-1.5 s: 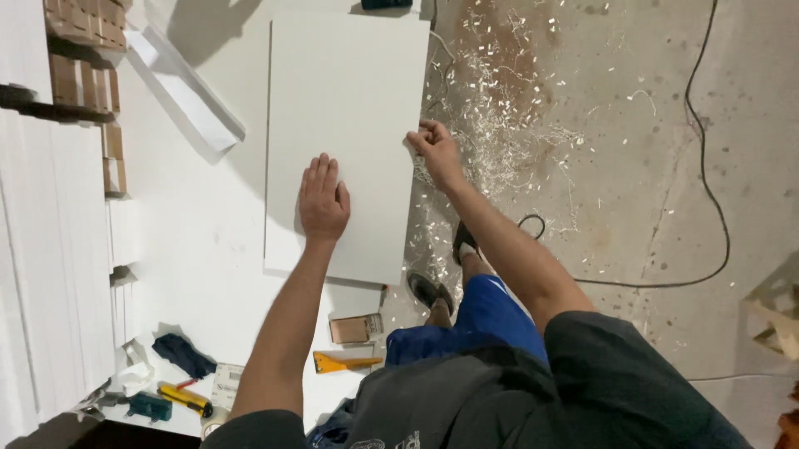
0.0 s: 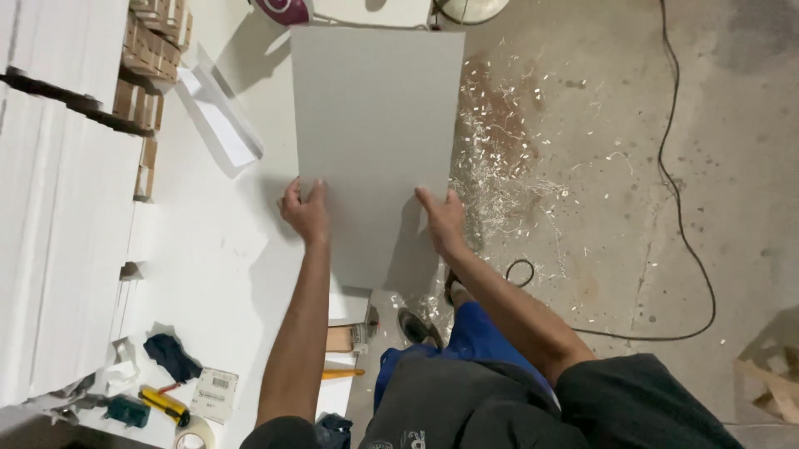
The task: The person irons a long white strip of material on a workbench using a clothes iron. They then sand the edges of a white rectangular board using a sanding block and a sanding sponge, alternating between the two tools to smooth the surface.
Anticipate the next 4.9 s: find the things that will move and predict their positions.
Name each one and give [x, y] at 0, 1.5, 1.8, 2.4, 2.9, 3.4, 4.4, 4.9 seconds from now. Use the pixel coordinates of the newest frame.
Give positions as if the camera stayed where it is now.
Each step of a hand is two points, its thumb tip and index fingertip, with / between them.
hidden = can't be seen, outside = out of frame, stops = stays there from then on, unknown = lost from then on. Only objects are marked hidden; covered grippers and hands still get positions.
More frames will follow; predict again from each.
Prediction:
white rectangular board: [373, 162] [363, 191] [356, 188] [358, 197] stops
dark green edge trimmer: [389, 54] [389, 54] [389, 54] [389, 48] [460, 183] [401, 323] [410, 246] [432, 103]
left hand: [323, 183]/[300, 182] [317, 184]/[293, 173] [321, 181]/[289, 174] [320, 181]/[293, 169] [328, 183]/[297, 172] [331, 181]/[299, 171] [337, 186]/[301, 170] [339, 190]/[304, 174]
right hand: [413, 187]/[430, 195] [411, 189]/[411, 199] [405, 191]/[406, 203] [398, 59]/[385, 42] [464, 180]/[462, 178] [405, 314]/[406, 320] [410, 238]/[417, 243] [436, 98]/[438, 110]

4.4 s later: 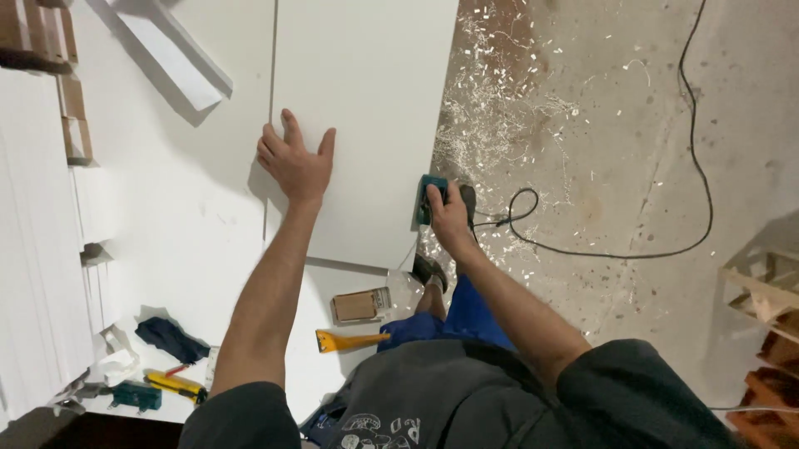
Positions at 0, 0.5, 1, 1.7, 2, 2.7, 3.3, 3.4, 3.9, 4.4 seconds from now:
brown sanding block: [355, 306] [355, 306] [355, 306] [355, 306] [354, 310] [354, 321] [434, 279] [435, 280] [437, 256] [423, 264]
dark green edge trimmer: [432, 200] [462, 13] outside [365, 257] [330, 275] [254, 315] stops
right hand: [428, 187]/[434, 192] outside/[461, 14] outside [367, 266]/[362, 251] [307, 304]/[308, 296] [358, 329]/[357, 329] [444, 276]/[444, 241] [446, 275]/[439, 243] [432, 269]/[436, 251] [422, 273]/[420, 261]

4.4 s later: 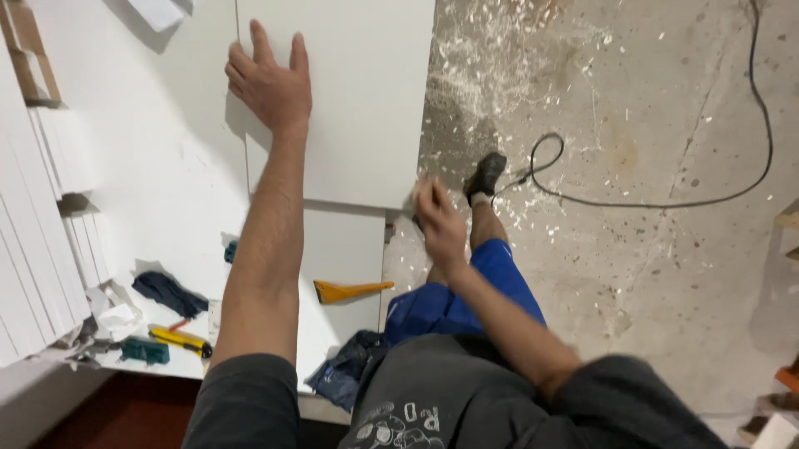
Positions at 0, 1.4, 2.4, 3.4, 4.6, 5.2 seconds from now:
brown sanding block: [424, 197] outside outside [411, 188] [343, 248] [343, 248]
yellow-orange scraper: [348, 291] [348, 291] [348, 291] [348, 291] [386, 238] [400, 232]
left hand: [297, 36]/[252, 23] [323, 42]/[257, 14] [314, 35]/[250, 6] [310, 35]/[246, 15] [315, 40]/[253, 23] [314, 38]/[255, 22]
right hand: [424, 208]/[419, 193] outside outside [414, 204]/[410, 193] [387, 242]/[377, 240] [400, 230]/[391, 232]

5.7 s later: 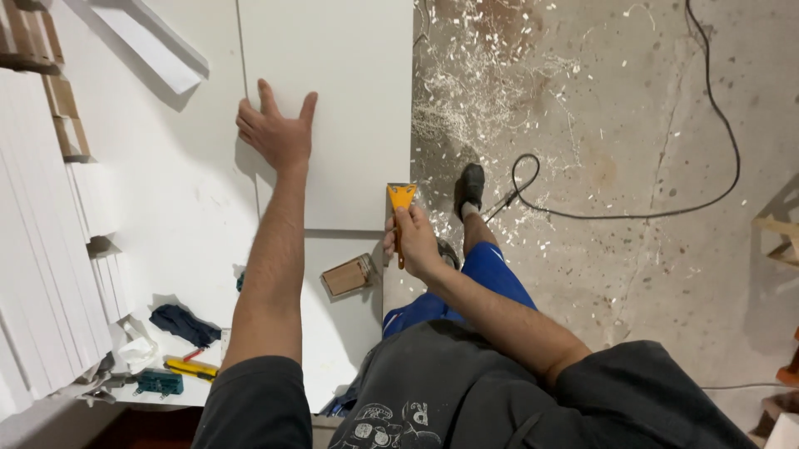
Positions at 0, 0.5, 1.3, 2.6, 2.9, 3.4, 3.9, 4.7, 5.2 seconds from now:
brown sanding block: [346, 277] [346, 277] [346, 277] [346, 277] [346, 274] [429, 238] [415, 216] [416, 169] [406, 216]
yellow-orange scraper: [401, 215] [403, 116] outside [350, 323] stops
left hand: [314, 93]/[260, 83] [315, 95]/[260, 79] [315, 92]/[264, 77] [258, 316]/[256, 322] [264, 308]/[254, 317] [345, 165]/[319, 145] [369, 125]/[335, 85] stops
right hand: [400, 207]/[396, 214] [404, 104]/[396, 111] outside [351, 330]/[347, 325] [334, 293]/[328, 288] [433, 219]/[421, 213] [412, 225]/[415, 209] [413, 178]/[408, 164] [401, 228]/[396, 217]

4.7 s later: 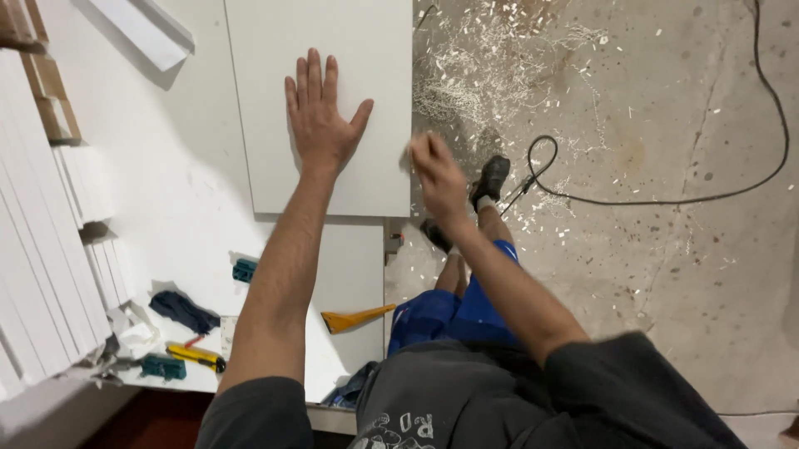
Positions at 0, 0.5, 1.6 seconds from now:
brown sanding block: [419, 150] [407, 200] [415, 76]
right hand: [416, 159]/[410, 144] [401, 213]/[395, 201] [411, 81]/[407, 66]

